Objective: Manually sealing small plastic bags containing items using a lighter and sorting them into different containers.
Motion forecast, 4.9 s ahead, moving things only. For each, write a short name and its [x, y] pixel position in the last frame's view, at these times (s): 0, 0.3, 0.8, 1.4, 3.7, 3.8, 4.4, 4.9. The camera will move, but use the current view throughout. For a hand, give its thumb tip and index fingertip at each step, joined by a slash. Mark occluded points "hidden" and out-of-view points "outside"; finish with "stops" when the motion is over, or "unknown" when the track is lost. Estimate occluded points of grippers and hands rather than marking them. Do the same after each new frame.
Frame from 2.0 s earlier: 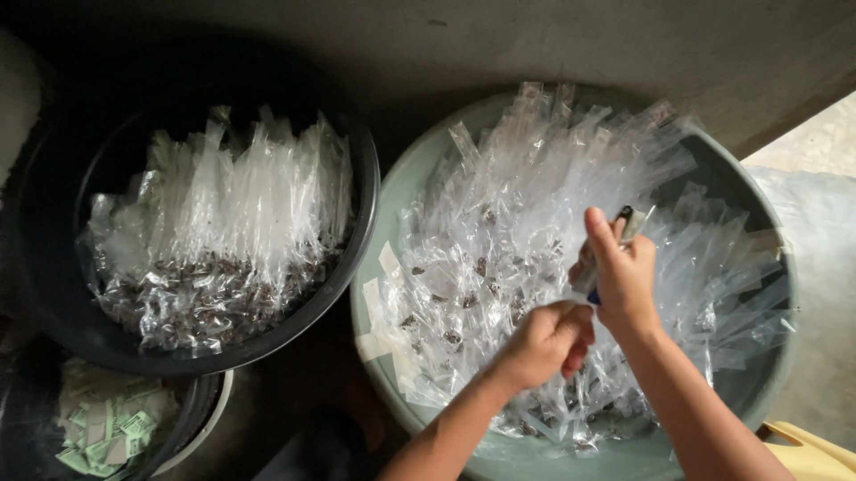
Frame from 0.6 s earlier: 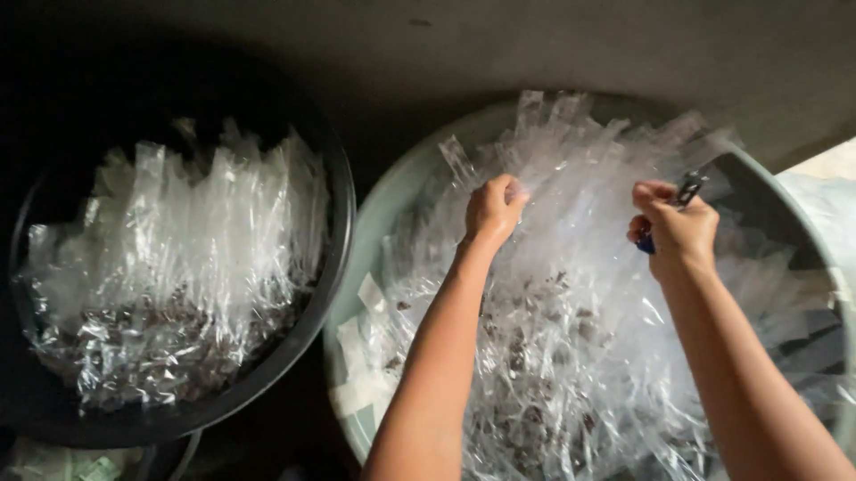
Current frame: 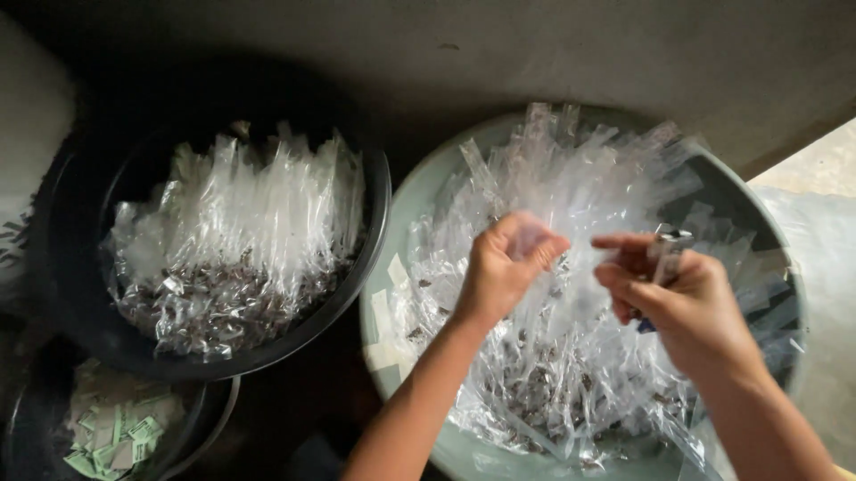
metal stapler-like sealing tool with blue end: [663, 274] [652, 274] [675, 267] [642, 281] hidden hidden hidden hidden
bunch of small clear plastic bags: [548, 267] [571, 281] [586, 280] [570, 308] hidden hidden hidden hidden
pile of clear bags with dark contents: [234, 243] [234, 243] [234, 243] [234, 243] [248, 220] [257, 223] [227, 210] [240, 214]
left hand: [562, 246]/[552, 247] [565, 280]/[571, 280] [539, 271]/[553, 274] [532, 287]/[568, 332] [317, 219]/[275, 185] [308, 209]/[268, 182] [252, 213]/[221, 198] [255, 235]/[220, 205]
right hand: [610, 277]/[604, 253] [603, 270]/[600, 267] [622, 277]/[623, 268] [597, 299]/[586, 279] unknown

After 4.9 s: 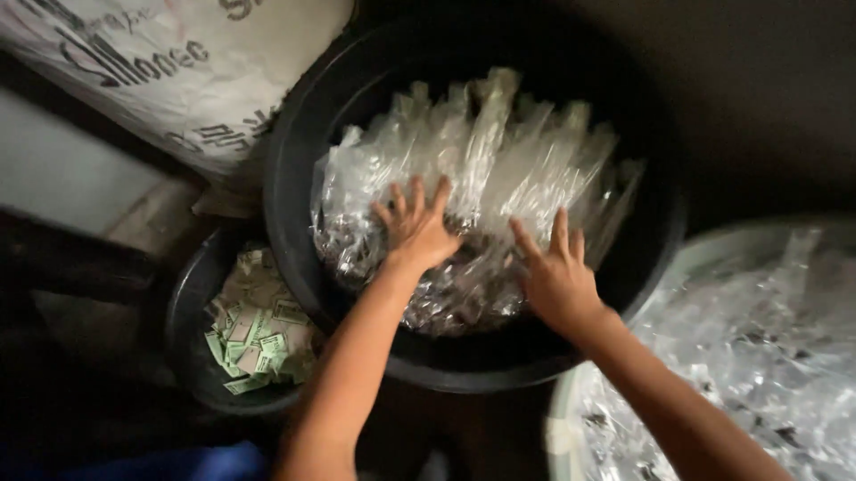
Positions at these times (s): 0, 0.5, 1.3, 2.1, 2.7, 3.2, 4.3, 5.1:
metal stapler-like sealing tool with blue end: hidden [532, 209] [557, 167] outside outside outside outside outside
pile of clear bags with dark contents: [461, 200] [444, 213] [456, 209] [520, 270] stops
left hand: [465, 233]/[444, 178] [477, 161]/[436, 117] [497, 153]/[485, 111] [735, 409]/[713, 367] outside outside outside/[684, 439] outside
right hand: [532, 281]/[517, 223] [528, 217]/[519, 169] [537, 189]/[536, 142] outside outside outside outside outside

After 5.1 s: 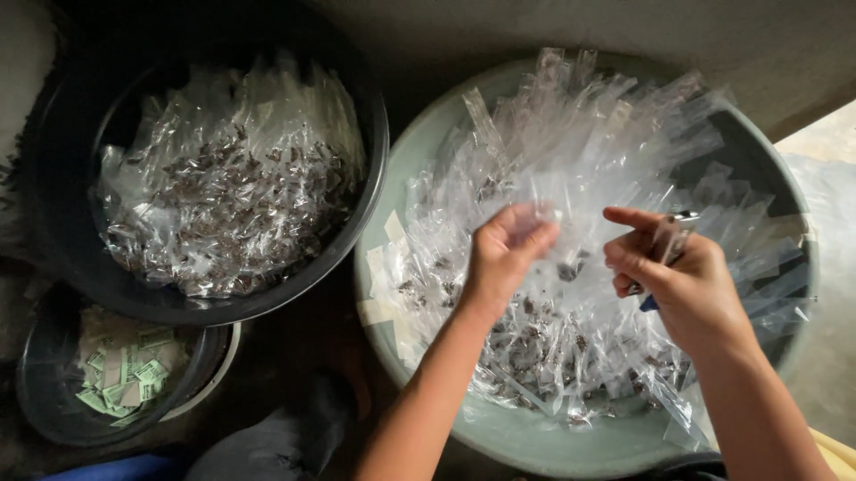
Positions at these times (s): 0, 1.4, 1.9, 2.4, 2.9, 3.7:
metal stapler-like sealing tool with blue end: [666, 254] [664, 264] [814, 276] [812, 252] [704, 256] [667, 250]
bunch of small clear plastic bags: hidden [597, 280] [705, 255] [664, 259] [614, 272] [619, 280]
left hand: [551, 230]/[548, 211] [537, 237]/[564, 272] [539, 332]/[533, 338] [543, 277]/[541, 287] [599, 280]/[612, 265] [621, 304]/[614, 321]
right hand: [617, 256]/[611, 220] [612, 280]/[608, 261] [788, 236]/[787, 230] [732, 236]/[752, 221] [647, 255]/[644, 249] [676, 203]/[631, 247]

